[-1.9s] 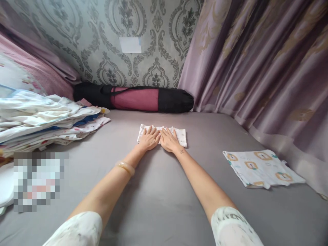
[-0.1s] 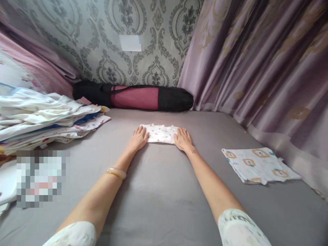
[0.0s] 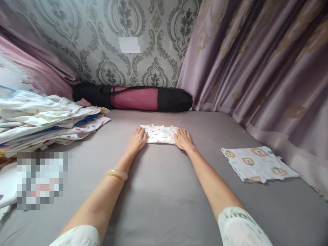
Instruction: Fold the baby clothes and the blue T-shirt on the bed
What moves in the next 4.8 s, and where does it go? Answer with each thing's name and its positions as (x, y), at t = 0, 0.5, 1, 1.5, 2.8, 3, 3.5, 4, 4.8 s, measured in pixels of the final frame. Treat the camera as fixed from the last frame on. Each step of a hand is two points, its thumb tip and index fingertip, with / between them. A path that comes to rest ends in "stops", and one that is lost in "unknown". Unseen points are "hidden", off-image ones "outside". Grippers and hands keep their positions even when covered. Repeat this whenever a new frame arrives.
left hand: (146, 133)/(145, 129) (143, 134)/(144, 130) (149, 136)/(150, 134) (148, 136)/(149, 134) (138, 131)/(140, 127) (136, 128)/(139, 127) (135, 128)/(139, 126) (151, 137)/(152, 133) (159, 133)/(157, 128)
right hand: (175, 134)/(178, 129) (174, 134)/(177, 129) (165, 134)/(166, 129) (157, 134)/(159, 128) (143, 132)/(145, 125) (140, 132)/(142, 126) (141, 131)/(142, 124) (160, 135)/(160, 130) (172, 134)/(172, 129)

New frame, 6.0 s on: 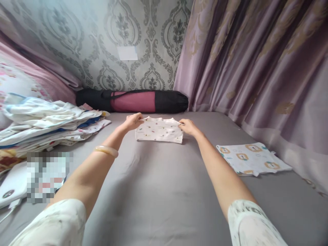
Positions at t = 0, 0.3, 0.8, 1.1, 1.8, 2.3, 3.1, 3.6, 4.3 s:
white baby garment with small colorful print: (160, 130) (160, 132) (159, 156) stops
left hand: (143, 121)/(143, 120) (139, 127)/(140, 127) (134, 162)/(141, 162) (132, 172)/(141, 170) (161, 159)/(160, 147) (158, 158)/(155, 146) (146, 153)/(142, 144) (153, 152)/(150, 142) (158, 155)/(155, 145)
right hand: (179, 126)/(177, 125) (183, 131)/(179, 129) (189, 159)/(177, 154) (190, 165)/(176, 161) (162, 157)/(160, 145) (166, 153)/(168, 143) (175, 152)/(177, 143) (169, 149)/(170, 140) (164, 152)/(165, 143)

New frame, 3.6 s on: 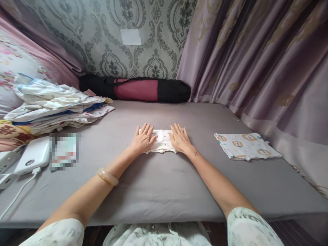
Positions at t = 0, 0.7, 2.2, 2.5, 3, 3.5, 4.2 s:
left hand: (155, 136)/(153, 127) (160, 139)/(157, 130) (137, 134)/(137, 127) (132, 136)/(134, 127) (133, 136)/(138, 125) (151, 137)/(155, 133) (156, 139)/(156, 132)
right hand: (171, 134)/(172, 126) (165, 137)/(167, 129) (149, 137)/(151, 130) (143, 137)/(146, 129) (139, 135)/(141, 127) (157, 135)/(157, 128) (172, 135)/(174, 129)

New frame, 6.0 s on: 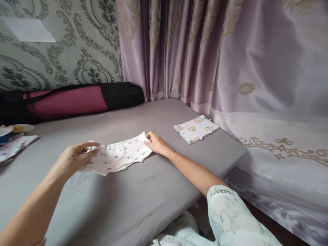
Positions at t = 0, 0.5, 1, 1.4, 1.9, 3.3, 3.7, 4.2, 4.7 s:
white baby garment with small colorful print: (118, 155) (172, 134) (202, 122) (202, 122) (201, 123) (199, 123) (171, 130) stops
right hand: (146, 143)/(146, 138) (187, 129)/(183, 129) (216, 116)/(211, 116) (215, 115)/(210, 116) (208, 120)/(205, 119) (193, 123)/(196, 119) (177, 130)/(178, 125) (177, 130)/(177, 126) (166, 130)/(166, 122)

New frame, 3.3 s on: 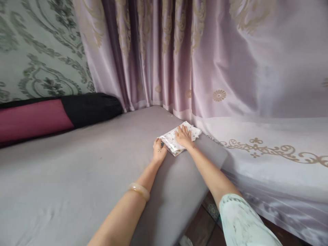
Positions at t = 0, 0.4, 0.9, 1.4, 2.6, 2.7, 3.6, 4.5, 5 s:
white baby garment with small colorful print: (179, 137) (170, 141) stops
white baby wrap top with blue trim and ties: hidden hidden hidden hidden hidden hidden outside (37, 184) (63, 176)
left hand: (164, 145)/(165, 139) (146, 153)/(147, 149) (79, 181)/(86, 181) (28, 204)/(39, 203) unknown
right hand: (176, 132)/(179, 127) (159, 142)/(161, 136) (160, 142)/(160, 137) (148, 143)/(148, 134) (92, 184)/(88, 183) (92, 184)/(88, 183) (93, 184)/(87, 185) (91, 169)/(97, 162) (113, 147)/(111, 150)

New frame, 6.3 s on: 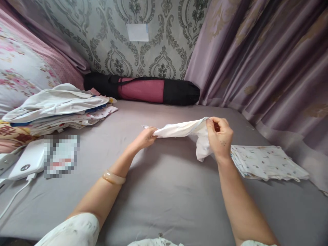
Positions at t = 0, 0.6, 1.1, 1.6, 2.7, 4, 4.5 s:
white baby wrap top with blue trim and ties: (180, 130) (169, 151) (170, 153) (170, 151) (157, 120) (174, 111) (169, 125)
left hand: (157, 137)/(158, 137) (147, 131)/(145, 132) (164, 146)/(161, 142) (156, 131)/(156, 133) (140, 92)/(137, 95) (153, 79)/(152, 85) (160, 93)/(158, 96)
right hand: (209, 119)/(208, 122) (190, 130)/(190, 132) (191, 131)/(191, 133) (190, 132)/(189, 134) (189, 97)/(189, 102) (200, 83)/(197, 91) (183, 113)/(182, 115)

